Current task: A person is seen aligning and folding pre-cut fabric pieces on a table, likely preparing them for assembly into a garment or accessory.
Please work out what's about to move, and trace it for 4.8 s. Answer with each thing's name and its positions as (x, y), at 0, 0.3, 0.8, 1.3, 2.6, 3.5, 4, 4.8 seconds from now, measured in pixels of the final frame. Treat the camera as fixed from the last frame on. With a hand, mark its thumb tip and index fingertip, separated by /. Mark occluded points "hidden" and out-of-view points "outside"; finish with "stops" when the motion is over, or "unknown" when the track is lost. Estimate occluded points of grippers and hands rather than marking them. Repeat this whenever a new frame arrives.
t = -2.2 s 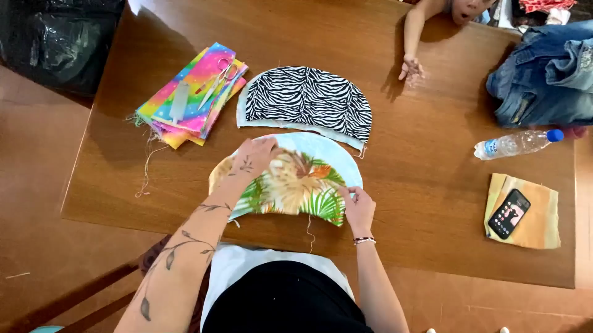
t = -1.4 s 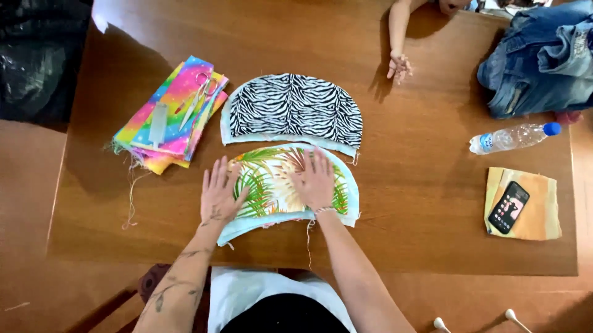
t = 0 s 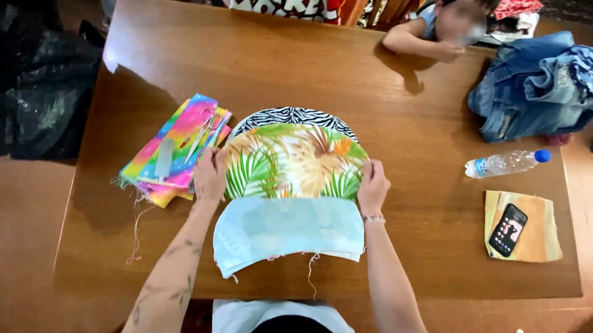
tropical leaf print fabric piece: (293, 164) (295, 146) stops
light blue patterned fabric piece: (288, 228) (288, 228) (288, 228) (288, 228) outside (329, 325) (314, 294) (266, 275)
left hand: (221, 149)/(221, 153) (236, 143)/(222, 130) (272, 260)/(264, 234) (285, 249)/(287, 246) (288, 326)/(316, 307) (266, 320)/(292, 307) (233, 296)/(226, 290) (256, 251)/(251, 253)
right hand: (367, 162)/(365, 165) (351, 145)/(367, 139) (312, 252)/(325, 223) (308, 252)/(309, 238) (357, 295)/(328, 238) (397, 242)/(396, 252) (442, 223)/(443, 225) (293, 265)/(284, 263)

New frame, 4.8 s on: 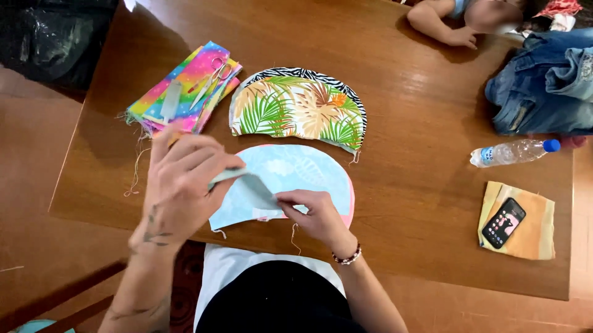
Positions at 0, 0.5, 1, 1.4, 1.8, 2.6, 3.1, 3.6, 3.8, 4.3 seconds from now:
light blue patterned fabric piece: (252, 188) (285, 190) (281, 196) (288, 176) (296, 187) (284, 196) (275, 197) (274, 203) (275, 207) (280, 209)
left hand: (246, 168)/(241, 167) (294, 204)/(283, 183) (267, 187)/(270, 185) (287, 200)/(288, 199) (283, 207)/(284, 188) (275, 188)/(276, 183) (263, 179)/(260, 190) (268, 176)/(268, 187) (267, 179)/(270, 194) (273, 188)/(275, 200)
right hand: (282, 205)/(274, 202) (278, 189)/(284, 181) (294, 198)/(294, 188) (297, 200)/(302, 180) (297, 203)/(295, 186) (291, 196)/(296, 199) (285, 197)/(290, 195) (279, 194)/(288, 177) (282, 194)/(286, 180) (287, 188)/(289, 170)

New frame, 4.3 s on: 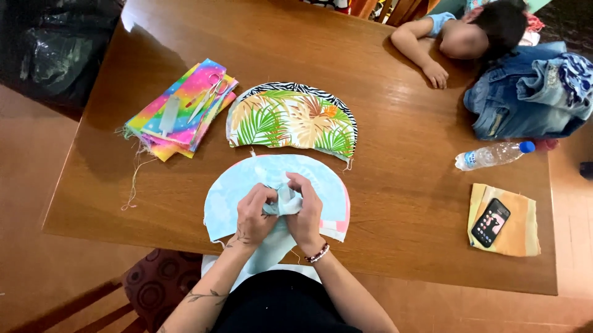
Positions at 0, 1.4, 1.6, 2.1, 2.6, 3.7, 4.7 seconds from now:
light blue patterned fabric piece: (280, 213) (275, 222) (276, 229) (283, 246) (289, 250) (279, 247) (280, 244)
left hand: (274, 192)/(276, 203) (274, 194)/(272, 177) (284, 208)/(279, 185) (289, 237)/(286, 229) (291, 268)/(293, 261) (286, 235)/(290, 250) (274, 233)/(287, 232)
right hand: (287, 191)/(288, 173) (277, 211)/(286, 203) (277, 219)/(285, 204) (286, 263)/(294, 223) (305, 250)/(305, 221) (289, 220)/(297, 208) (286, 214)/(295, 207)

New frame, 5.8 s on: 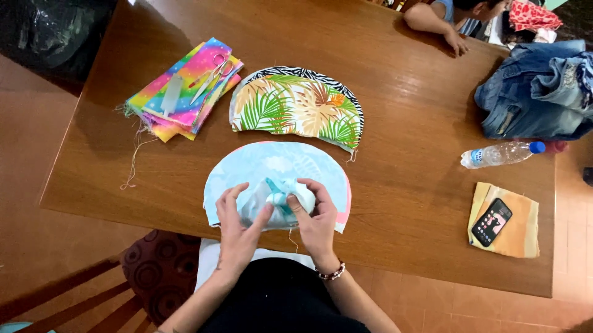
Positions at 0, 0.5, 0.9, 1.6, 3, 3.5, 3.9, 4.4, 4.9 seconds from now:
light blue patterned fabric piece: (276, 203) (271, 226) (265, 228) (289, 224) (275, 184) (287, 205) (286, 193) (289, 192) (292, 190)
left hand: (271, 205)/(247, 183) (255, 191)/(252, 218) (285, 243)/(288, 184) (283, 235)/(285, 218) (283, 211)/(254, 179) (275, 195)/(275, 193) (262, 186)/(265, 185) (296, 217)/(273, 181) (279, 202)/(271, 186)
right hand: (288, 196)/(299, 181) (290, 208)/(287, 191) (278, 224)/(277, 223) (345, 221)/(344, 220) (282, 223)/(286, 227) (289, 210)/(295, 190) (298, 200)/(302, 186) (298, 201)/(301, 193) (299, 204)/(309, 184)

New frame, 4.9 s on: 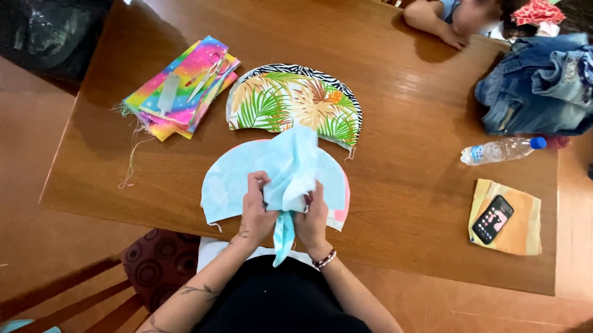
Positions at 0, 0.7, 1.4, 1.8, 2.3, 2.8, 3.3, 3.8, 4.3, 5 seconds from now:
light blue patterned fabric piece: (288, 188) (282, 209) (279, 201) (278, 215) (278, 194) (295, 190) (284, 235) (280, 237) (286, 239) (280, 242)
left hand: (275, 200)/(266, 184) (282, 215)/(274, 193) (273, 209)/(268, 195) (277, 215)/(257, 215) (273, 198)/(271, 184) (276, 202)/(281, 202) (287, 238)/(278, 222) (275, 218)/(283, 205) (280, 223)/(269, 235) (275, 221)/(270, 194)
right hand: (295, 201)/(305, 182) (291, 220)/(299, 193) (293, 211)/(288, 190) (289, 209)/(287, 196) (289, 204)/(291, 198) (306, 203)/(304, 194) (302, 244)/(294, 239) (289, 235)/(288, 226) (300, 225)/(295, 215) (292, 221)/(288, 212)

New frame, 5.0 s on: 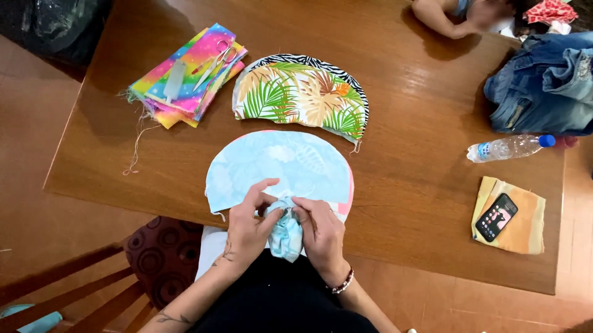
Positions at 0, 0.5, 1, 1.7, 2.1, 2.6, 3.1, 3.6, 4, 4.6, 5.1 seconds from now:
light blue patterned fabric piece: (285, 229) (279, 245) (289, 210) (279, 215) (291, 211) (283, 222) (276, 261) (272, 263) (265, 251) (268, 235) (268, 235)
left hand: (280, 209)/(277, 182) (271, 204)/(277, 190) (292, 233)/(285, 215) (270, 197)/(269, 194) (284, 199)/(287, 203) (276, 196)/(287, 194) (271, 242)/(280, 236) (256, 225)/(258, 249) (260, 222)/(264, 233) (261, 207)/(267, 207) (252, 207)/(259, 171)
right hand: (298, 209)/(294, 200) (292, 211)/(290, 208) (303, 218)/(305, 190) (284, 217)/(294, 208) (299, 195)/(308, 192) (289, 219)/(301, 195) (292, 255)/(283, 205) (292, 257)/(287, 223) (285, 249)/(287, 221) (284, 227)/(298, 211) (287, 220)/(295, 209)

